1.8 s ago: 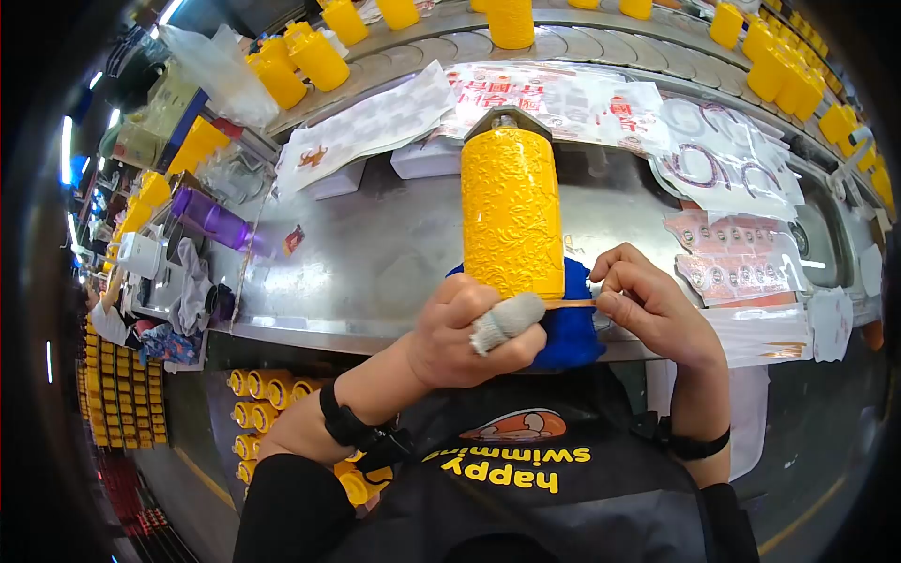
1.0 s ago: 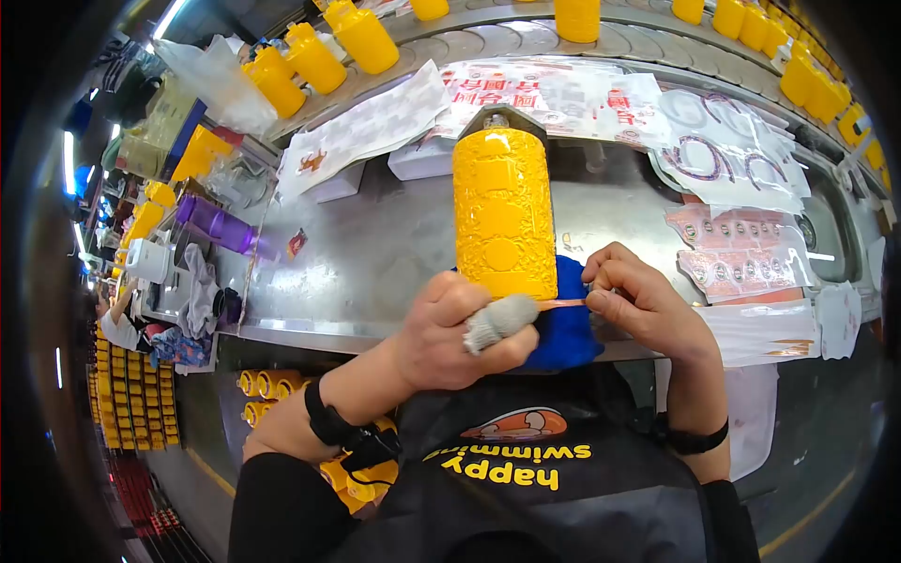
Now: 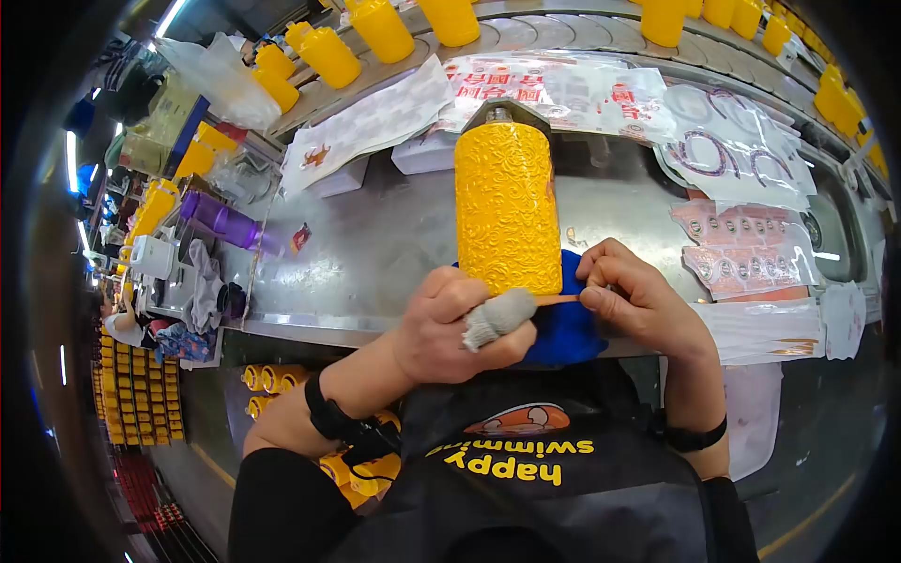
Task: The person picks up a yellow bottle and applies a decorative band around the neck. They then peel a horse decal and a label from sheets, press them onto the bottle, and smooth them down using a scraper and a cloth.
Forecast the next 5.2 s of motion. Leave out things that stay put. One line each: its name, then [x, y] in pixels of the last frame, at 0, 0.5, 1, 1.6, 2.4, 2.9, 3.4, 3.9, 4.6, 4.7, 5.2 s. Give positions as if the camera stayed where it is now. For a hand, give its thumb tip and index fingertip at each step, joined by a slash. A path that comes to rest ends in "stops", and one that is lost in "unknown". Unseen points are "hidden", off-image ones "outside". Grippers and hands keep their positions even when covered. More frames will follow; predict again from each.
thin orange decorative band: [555, 298] [561, 298] [549, 300] [560, 299] [536, 301] [515, 300] [518, 302] [518, 301] [521, 303] [515, 304] [507, 300]
left hand: [506, 333]/[522, 334] [507, 332]/[523, 338] [501, 333]/[512, 336] [514, 334]/[529, 336] [494, 332]/[507, 333] [506, 303]/[500, 257] [509, 297]/[471, 236] [488, 323]/[476, 300] [480, 321]/[483, 318] [482, 315]/[483, 300] [493, 307]/[472, 244]
right hand: [583, 301]/[599, 302] [593, 296]/[609, 300] [583, 302]/[599, 303] [586, 296]/[602, 300] [573, 299]/[592, 301] [556, 313]/[565, 239] [546, 307]/[558, 237] [548, 308]/[559, 235] [586, 317]/[581, 292] [556, 330]/[546, 321] [550, 334]/[546, 323]

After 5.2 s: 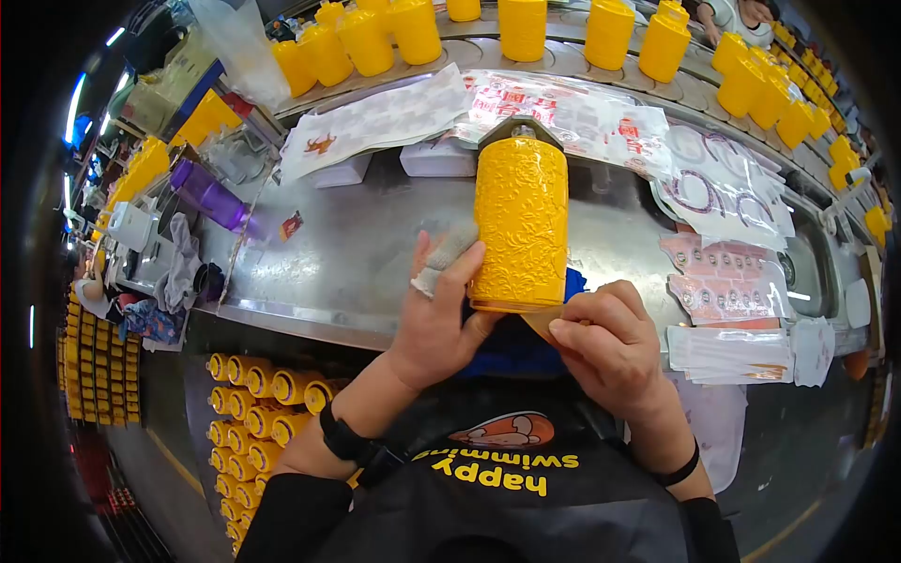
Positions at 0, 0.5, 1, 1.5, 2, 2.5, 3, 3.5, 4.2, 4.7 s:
orange scraper card: [542, 324] [551, 319] [563, 318] [560, 263] hidden hidden hidden hidden hidden hidden
red Chinese character decal: hidden hidden hidden hidden hidden [569, 121] [599, 119] [604, 120] [620, 105] [625, 82]
left hand: [498, 312]/[491, 248] [525, 302]/[512, 224] [519, 315]/[489, 230] [530, 315]/[504, 217] [536, 309]/[522, 215] [469, 310]/[465, 230] [449, 284]/[443, 222] [449, 279]/[445, 230] [449, 273]/[446, 236] [441, 256]/[441, 228]
right hand: [556, 339]/[558, 328] [559, 340]/[563, 326] [569, 336]/[578, 323] [570, 275]/[575, 262] [695, 187]/[673, 165] [607, 116]/[579, 119] [619, 119]/[598, 115] [618, 114]/[587, 112] [606, 95]/[605, 91] [616, 61]/[622, 62]

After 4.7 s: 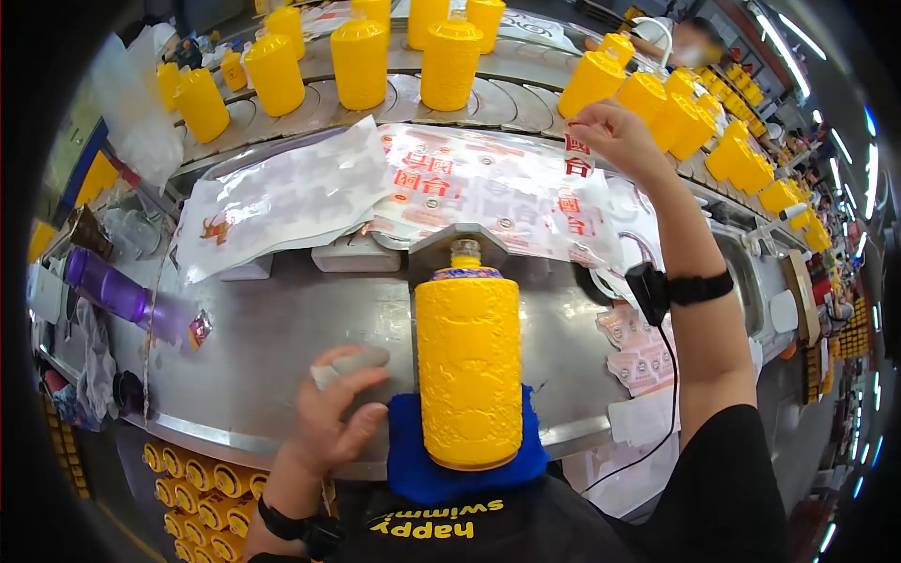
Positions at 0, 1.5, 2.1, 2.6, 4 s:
red Chinese character decal: [577, 153] [616, 328] [615, 213] [659, 236] [474, 350]
left hand: [389, 409]/[382, 373] [622, 317]/[609, 314] [397, 372]/[396, 346] [461, 379]/[434, 298] [468, 387]/[423, 300]
right hand: [572, 131]/[576, 130] [668, 312]/[685, 302] [614, 188]/[619, 187] [680, 232]/[692, 234] [509, 377]/[520, 284]

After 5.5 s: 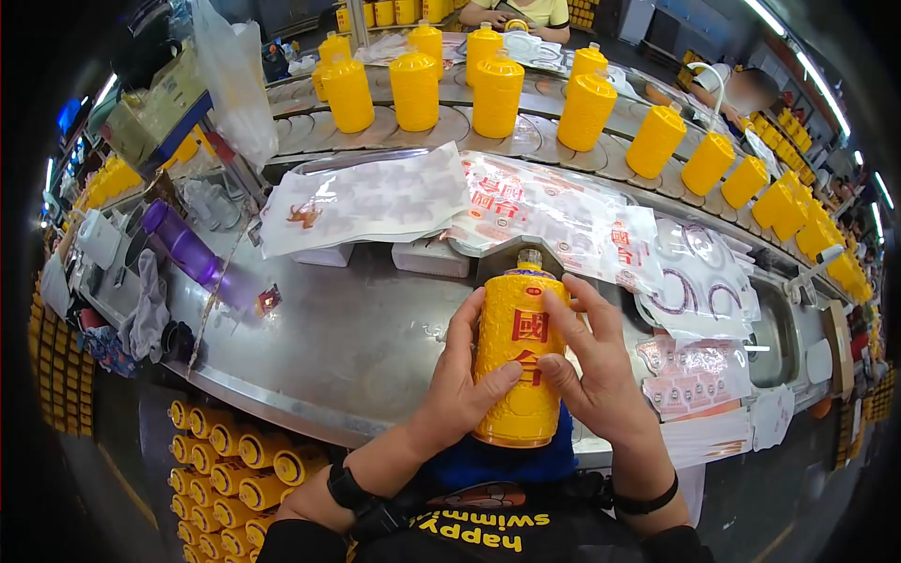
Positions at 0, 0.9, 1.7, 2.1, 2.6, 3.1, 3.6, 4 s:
left hand: [519, 363]/[486, 295] [517, 361]/[490, 297] [519, 361]/[491, 294] [512, 358]/[492, 298] [496, 349]/[483, 297] [526, 285]/[513, 272] [533, 308]/[510, 272] [535, 318]/[511, 274]
right hand: [542, 359]/[553, 296] [559, 364]/[568, 304] [558, 377]/[567, 303] [561, 383]/[568, 306] [553, 377]/[568, 304] [547, 374]/[567, 304] [544, 375]/[574, 300] [561, 305]/[558, 272]

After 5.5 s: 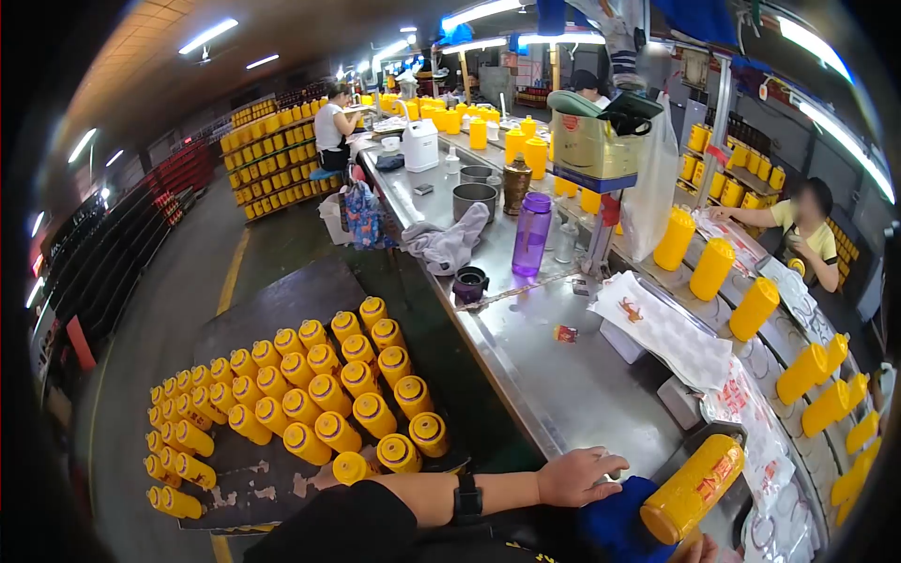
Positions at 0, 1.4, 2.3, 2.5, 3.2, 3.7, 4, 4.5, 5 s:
thin orange decorative band: hidden [657, 528] [670, 520] [667, 521] [687, 507] [678, 519] [668, 529] [659, 530] [657, 530]
orange scraper card: hidden [732, 480] [707, 508] [704, 518] [706, 496] [727, 509] [720, 545] hidden hidden
red Chinese character decal: [714, 477] [697, 479] [694, 483] [694, 484] [704, 481] [701, 482] [694, 471] stops
left hand: [616, 490]/[624, 468] [706, 467]/[711, 429] [707, 478]/[715, 437] [706, 477]/[713, 439] [702, 483]/[725, 440] [688, 498]/[713, 461] [667, 511]/[692, 457] [668, 505]/[685, 450] [667, 503]/[684, 448]
right hand: [696, 544]/[697, 536] [732, 492]/[741, 485] [721, 498]/[721, 496] [719, 507]/[719, 504] [716, 498]/[720, 492] [724, 505]/[732, 501] [717, 555]/[729, 537] unknown

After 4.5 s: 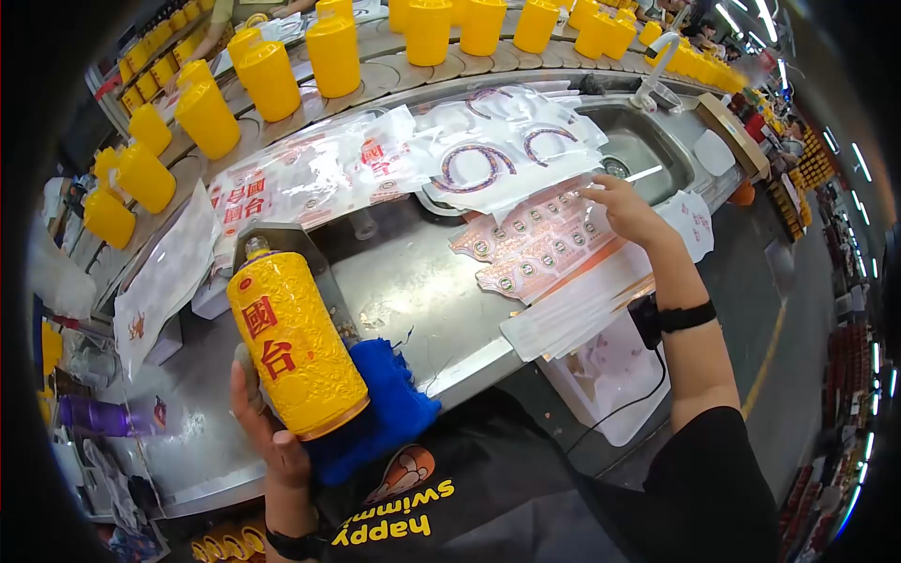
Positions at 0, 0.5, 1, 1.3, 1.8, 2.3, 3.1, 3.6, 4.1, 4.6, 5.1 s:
yellow embossed bottle: [294, 342] [294, 340] [296, 342] [296, 341] [294, 342] [292, 344] [279, 357] [276, 355] stops
thin orange decorative band: [336, 421] [337, 422] [337, 425] [336, 427] [336, 428] [328, 433] [332, 430] [322, 429] stops
red Chinese character decal: [268, 335] [269, 337] [272, 337] [274, 340] [277, 341] [290, 338] [273, 336] stops
small round green emblem decal: hidden [606, 177] [609, 163] [609, 162] [544, 123] [482, 179] [296, 389] [300, 383] stops
left hand: [278, 442]/[236, 357] [279, 435]/[233, 357] [283, 435]/[240, 357] [285, 438]/[237, 361] [292, 440]/[243, 361] [279, 421]/[246, 351] [298, 412]/[251, 350] [268, 412]/[246, 345] [274, 413]/[247, 346] [285, 412]/[246, 345] unknown
right hand: [609, 205]/[582, 195] [605, 187]/[613, 192] [621, 161]/[623, 158] [608, 175]/[614, 176] [538, 123]/[554, 122] [453, 116]/[460, 110] [308, 390]/[312, 372] [328, 394]/[337, 362] [319, 396]/[337, 359] [302, 374]/[328, 355] [301, 374]/[330, 355]

